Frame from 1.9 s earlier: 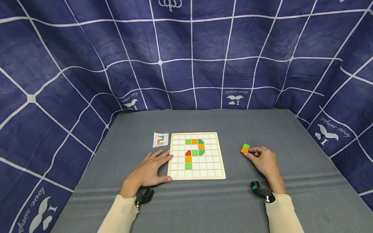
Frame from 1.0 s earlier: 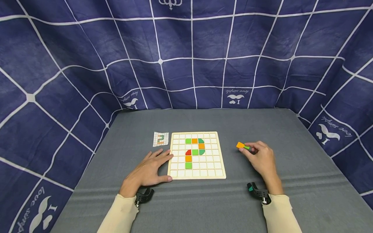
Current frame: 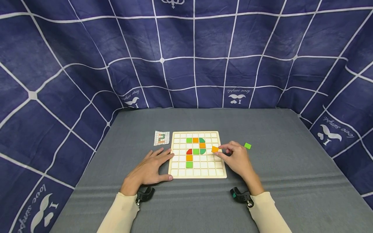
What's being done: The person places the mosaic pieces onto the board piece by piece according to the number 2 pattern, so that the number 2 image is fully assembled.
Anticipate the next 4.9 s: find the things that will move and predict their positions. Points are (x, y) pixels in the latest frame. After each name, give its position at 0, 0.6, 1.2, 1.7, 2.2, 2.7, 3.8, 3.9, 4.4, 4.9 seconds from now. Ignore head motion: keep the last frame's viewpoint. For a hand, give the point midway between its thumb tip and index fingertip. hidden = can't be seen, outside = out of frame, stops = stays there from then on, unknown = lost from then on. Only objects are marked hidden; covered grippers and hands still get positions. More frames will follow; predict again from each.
orange square mosaic tile: (215, 150) (203, 154) (197, 160) (197, 162) (197, 164) stops
right hand: (216, 153) (203, 158) (197, 163) (196, 166) (197, 167) (196, 168) (197, 168) (197, 168) (198, 165) (200, 158)

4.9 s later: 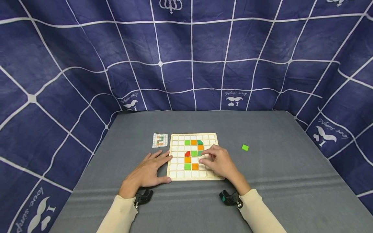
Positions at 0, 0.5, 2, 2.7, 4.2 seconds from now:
right hand: (198, 160) (204, 148) (243, 138) (247, 144) (245, 148)

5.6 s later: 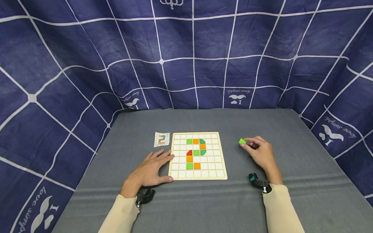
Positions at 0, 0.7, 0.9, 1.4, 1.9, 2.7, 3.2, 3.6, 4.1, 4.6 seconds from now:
green square mosaic tile: (242, 142) (226, 145) (221, 147) (210, 156) (207, 161) (205, 164) (205, 166) (204, 166) (204, 167) hidden
right hand: (242, 144) (225, 148) (220, 150) (208, 160) (204, 164) (202, 168) stops

